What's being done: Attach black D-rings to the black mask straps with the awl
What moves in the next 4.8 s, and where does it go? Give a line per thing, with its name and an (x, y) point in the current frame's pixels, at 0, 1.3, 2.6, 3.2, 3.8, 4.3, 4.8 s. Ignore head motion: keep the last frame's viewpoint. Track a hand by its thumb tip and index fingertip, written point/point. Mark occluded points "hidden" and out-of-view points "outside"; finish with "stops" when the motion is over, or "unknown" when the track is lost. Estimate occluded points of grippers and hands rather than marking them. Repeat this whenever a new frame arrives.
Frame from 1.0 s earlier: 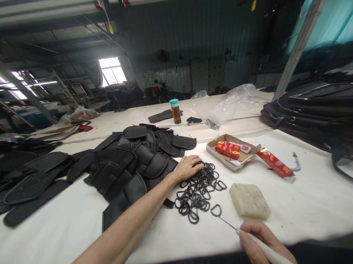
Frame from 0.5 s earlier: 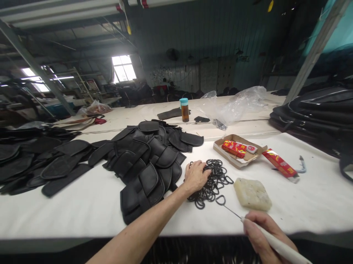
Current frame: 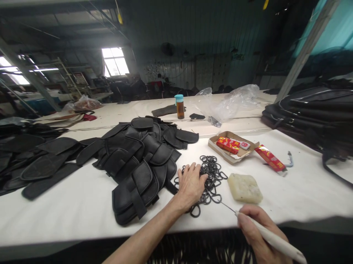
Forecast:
white-handled awl: (266, 234) (276, 239) (267, 242) (255, 246) (243, 250) (208, 231) (195, 225)
pile of black D-rings: (203, 183) (197, 187) (194, 187) (167, 184) stops
black padded mask piece with strap: (135, 193) (135, 193) (135, 193) (134, 190) (134, 198) (124, 225) (171, 233)
left hand: (205, 175)/(202, 170) (208, 173)/(209, 177) (209, 184)/(209, 184) (131, 217)/(142, 198) (131, 200)/(136, 204) (120, 193)/(117, 200) (168, 205)/(172, 209)
right hand: (241, 213)/(243, 217) (247, 214)/(248, 219) (243, 219)/(248, 223) unknown

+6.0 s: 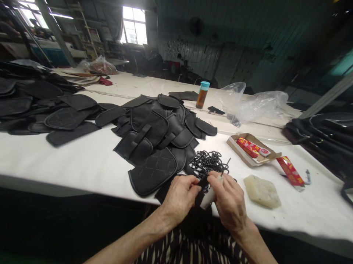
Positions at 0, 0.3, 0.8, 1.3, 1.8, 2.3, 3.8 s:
white-handled awl: (214, 190) (209, 191) (213, 199) (216, 195) (223, 188) (230, 196) (211, 203)
black padded mask piece with strap: (196, 207) (194, 208) (194, 210) (195, 212) (198, 205) (199, 196) (192, 188)
left hand: (201, 187)/(199, 197) (201, 186)/(201, 191) (202, 186)/(202, 178) (201, 189)/(198, 184) (202, 188)/(202, 184) (199, 193)/(204, 221) (205, 193)/(211, 196)
right hand: (215, 183)/(205, 181) (209, 189)/(199, 184) (207, 191)/(203, 189) (208, 188)/(209, 188) (206, 184)/(215, 182) (213, 183)/(222, 185) (206, 194)/(208, 196)

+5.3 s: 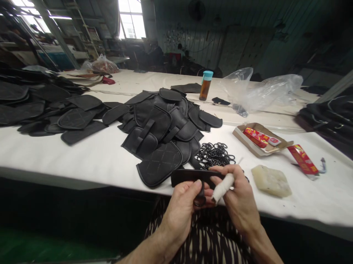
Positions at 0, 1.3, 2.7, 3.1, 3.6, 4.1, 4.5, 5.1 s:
white-handled awl: (224, 186) (229, 184) (333, 220) (347, 222) (327, 202) (318, 196) (316, 194) (330, 207)
black padded mask piece with strap: (199, 181) (200, 183) (202, 178) (198, 163) (200, 162) (200, 161) (200, 161) (204, 163)
left hand: (203, 180)/(209, 189) (200, 181)/(206, 190) (199, 176)/(198, 177) (196, 166)/(198, 163) (198, 165)/(202, 162) (200, 166)/(204, 163) (201, 165)/(205, 164) (200, 167)/(203, 166)
right hand: (216, 178)/(221, 176) (214, 175)/(223, 177) (301, 196)/(286, 189) (305, 194)/(304, 203) (299, 180)/(300, 194) (292, 177)/(294, 191) (291, 176)/(293, 191) (301, 186)/(299, 198)

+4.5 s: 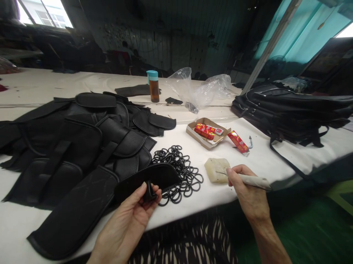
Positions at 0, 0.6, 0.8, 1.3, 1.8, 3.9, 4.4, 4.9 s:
white-handled awl: (247, 179) (256, 191) (229, 200) (191, 199) (186, 200) hidden hidden (212, 239)
black padded mask piece with strap: (147, 183) (157, 182) (157, 183) (158, 183) (158, 183) outside outside outside
black padded mask piece with strap: (74, 213) (74, 213) (74, 213) (74, 213) (74, 213) (74, 213) (76, 212) (69, 219)
left hand: (148, 188)/(150, 186) (147, 191)/(148, 190) (147, 191)/(149, 191) (145, 192)/(150, 193) (145, 192)/(148, 193) outside (103, 240)/(105, 207) (6, 228)/(43, 215)
right hand: (230, 169)/(234, 181) (236, 178)/(237, 190) (208, 188)/(210, 200) (171, 191)/(173, 200) (163, 190)/(167, 201) unknown

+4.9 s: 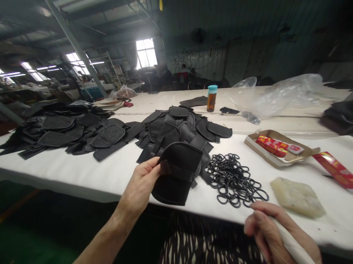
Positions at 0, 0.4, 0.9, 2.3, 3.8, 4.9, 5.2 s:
white-handled awl: (287, 238) (268, 236) (264, 237) (229, 217) (221, 208) (244, 192) (225, 237)
black padded mask piece with strap: (176, 174) (220, 211) (227, 218) (200, 221) (208, 212) (213, 200) (206, 195)
black D-ring: hidden hidden hidden (220, 194) (210, 187) (216, 178) hidden
left hand: (169, 164)/(175, 165) (221, 197)/(225, 201) (218, 197)/(230, 197) (199, 189)/(200, 195) (210, 190)/(214, 196) (211, 195)/(213, 218) (205, 193)/(211, 202)
right hand: (253, 212)/(248, 210) (242, 209)/(244, 210) (242, 215)/(246, 214) (226, 204)/(221, 207) (219, 197)/(213, 197) (222, 181)/(230, 181) (215, 217)/(210, 223)

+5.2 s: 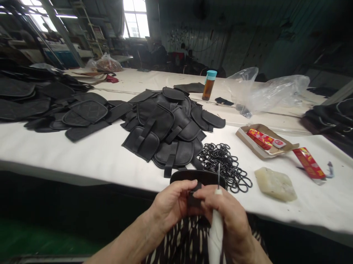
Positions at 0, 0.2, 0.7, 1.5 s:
white-handled awl: (217, 224) (210, 226) (214, 204) (211, 202)
left hand: (197, 181)/(203, 190) (197, 181)/(203, 186) (198, 183)/(207, 189) (200, 185)/(206, 196)
right hand: (207, 205)/(202, 211) (208, 207)/(199, 215) (205, 191)/(207, 194) (204, 189)/(208, 194)

